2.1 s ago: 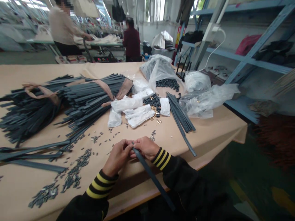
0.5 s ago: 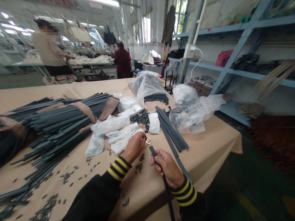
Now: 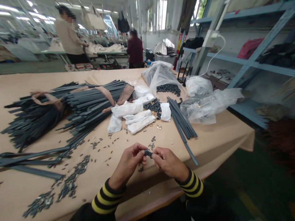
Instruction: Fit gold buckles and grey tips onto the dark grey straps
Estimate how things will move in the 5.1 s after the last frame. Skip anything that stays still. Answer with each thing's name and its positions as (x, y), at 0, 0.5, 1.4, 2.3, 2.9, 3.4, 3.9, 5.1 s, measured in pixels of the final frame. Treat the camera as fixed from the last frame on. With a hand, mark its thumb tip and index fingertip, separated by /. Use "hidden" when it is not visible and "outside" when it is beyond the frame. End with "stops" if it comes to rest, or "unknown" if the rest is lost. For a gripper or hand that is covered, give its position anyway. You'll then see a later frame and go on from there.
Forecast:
dark grey strap: (153, 155) (150, 159) (179, 163) (174, 181) (158, 156) (155, 162) (155, 161) (150, 163)
gold buckle: (159, 127) (159, 127) hidden (153, 147) (148, 155) (147, 156) (148, 156) (154, 166)
left hand: (148, 151)/(148, 151) (151, 157)/(150, 158) (160, 129)/(162, 131) (155, 149)/(153, 153) (150, 156)/(149, 155) (149, 157)/(149, 155) (148, 156)/(149, 156) (148, 161)/(148, 163)
right hand: (152, 155)/(154, 162) (151, 153)/(150, 157) (170, 136)/(170, 139) (155, 152)/(156, 156) (153, 157)/(154, 156) (156, 164)/(153, 164) (158, 162)/(156, 163) (155, 167)/(153, 168)

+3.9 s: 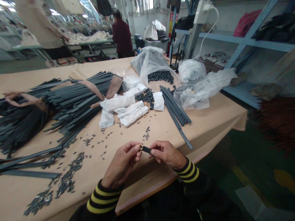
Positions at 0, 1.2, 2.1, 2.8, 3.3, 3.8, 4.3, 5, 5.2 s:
dark grey strap: (148, 150) (143, 153) (140, 155) (149, 169) (145, 160) (140, 149) (152, 136) (156, 135) (153, 133)
gold buckle: (141, 147) (147, 155) (146, 156) (144, 161) (134, 156) (128, 147) (125, 140) (123, 148) (125, 149)
small grey loop tip: hidden hidden hidden hidden hidden hidden (145, 137) (142, 142) (141, 142)
left hand: (140, 147)/(141, 146) (140, 151)/(142, 153) (146, 155)/(145, 156) (148, 165)/(145, 163) (142, 156)/(137, 160) (138, 147)/(138, 152) (135, 139)/(135, 147) (134, 145)/(134, 149) (135, 146)/(135, 151)
right hand: (151, 151)/(150, 152) (148, 156)/(147, 157) (148, 159)/(150, 158) (147, 164)/(149, 164) (146, 163)/(148, 166) (141, 151)/(142, 151) (149, 108)/(148, 108) (142, 144)/(144, 145) (141, 146)/(143, 147)

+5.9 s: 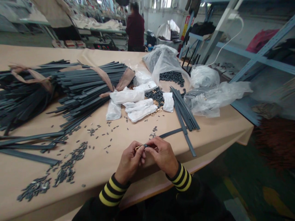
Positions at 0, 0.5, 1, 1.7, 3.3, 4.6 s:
dark grey strap: (164, 136) (163, 136) (163, 141) (150, 151) (155, 155) (42, 138)
small grey loop tip: (146, 146) (150, 145) (155, 145) (149, 151) (154, 155) hidden
left hand: (145, 147)/(143, 151) (140, 146)/(144, 150) (144, 148)/(144, 151) (148, 150)/(147, 153) (152, 153)/(151, 158) (110, 135)/(112, 129)
right hand: (147, 149)/(146, 148) (142, 150)/(140, 148) (157, 145)/(155, 137) (152, 154)/(155, 161) (155, 158)/(160, 164) (179, 114)/(180, 115)

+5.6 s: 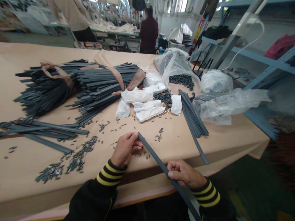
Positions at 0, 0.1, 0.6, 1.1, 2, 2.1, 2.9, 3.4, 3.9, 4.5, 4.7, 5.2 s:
dark grey strap: (170, 174) (169, 175) (200, 178) (173, 185) (173, 175) (173, 174) (174, 171) (175, 163) (184, 157) (185, 161) (185, 161) (179, 168)
small grey loop tip: hidden hidden hidden hidden hidden hidden hidden hidden hidden hidden (167, 114) (161, 138)
left hand: (140, 134)/(140, 137) (140, 134)/(140, 136) (158, 156)/(163, 153) (149, 142)/(152, 146) (155, 149)/(157, 150) (157, 149)/(158, 148) (155, 143)/(153, 151) (159, 148)/(157, 153) (162, 115)/(164, 115) (165, 108)/(166, 107) (168, 116)/(166, 115) (162, 143)/(163, 141)
right hand: (168, 176)/(171, 176) (170, 174)/(171, 176) (181, 156)/(174, 155) (163, 175)/(173, 178) (156, 151)/(157, 153) (156, 149)/(156, 151) (152, 147)/(152, 148) (157, 146)/(157, 151) (176, 129)/(173, 131) (177, 132)/(175, 131) (177, 129)/(175, 130) (162, 140)/(164, 144)

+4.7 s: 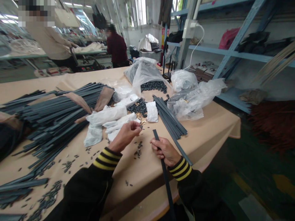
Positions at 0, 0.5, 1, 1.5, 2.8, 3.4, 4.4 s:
dark grey strap: (165, 175) (160, 186) (141, 154) (138, 175) (138, 171) (143, 160) (165, 181)
small grey loop tip: (141, 126) (137, 157) (131, 168) (131, 173) (134, 170) (141, 159) (156, 150)
left hand: (141, 128)/(141, 128) (139, 163)/(139, 159) (132, 168)/(132, 167) (131, 172)/(133, 172) (133, 171)/(135, 173) (135, 152)/(135, 156) (144, 151)/(147, 151)
right hand: (151, 141)/(151, 142) (137, 159)/(142, 163) (140, 157)/(139, 162) (136, 179)/(142, 191) (132, 173)/(133, 179) (145, 162)/(146, 168) (147, 153)/(148, 152)

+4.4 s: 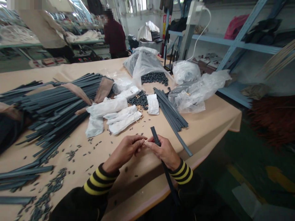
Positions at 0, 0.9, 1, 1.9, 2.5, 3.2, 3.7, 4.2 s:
dark grey strap: (166, 169) (162, 182) (163, 182) (142, 164) (144, 164) (144, 162) (140, 168) (136, 168)
gold buckle: (144, 142) (137, 162) (136, 164) (131, 161) (132, 165) (132, 164) (143, 170) (141, 171)
small grey loop tip: (157, 141) (148, 157) (149, 158) hidden hidden hidden hidden hidden
left hand: (146, 141)/(149, 142) (136, 164)/(136, 165) (134, 165)/(136, 164) (131, 163)/(132, 161) (132, 165)/(134, 165) (132, 163)/(133, 162) (143, 167)/(142, 169) (142, 171)/(143, 171)
right hand: (149, 143)/(149, 142) (140, 164)/(142, 165) (140, 166)/(142, 166) (144, 166)/(139, 167) (147, 165)/(143, 165) (147, 164)/(146, 164) (146, 171)/(146, 169) (143, 171)/(140, 171)

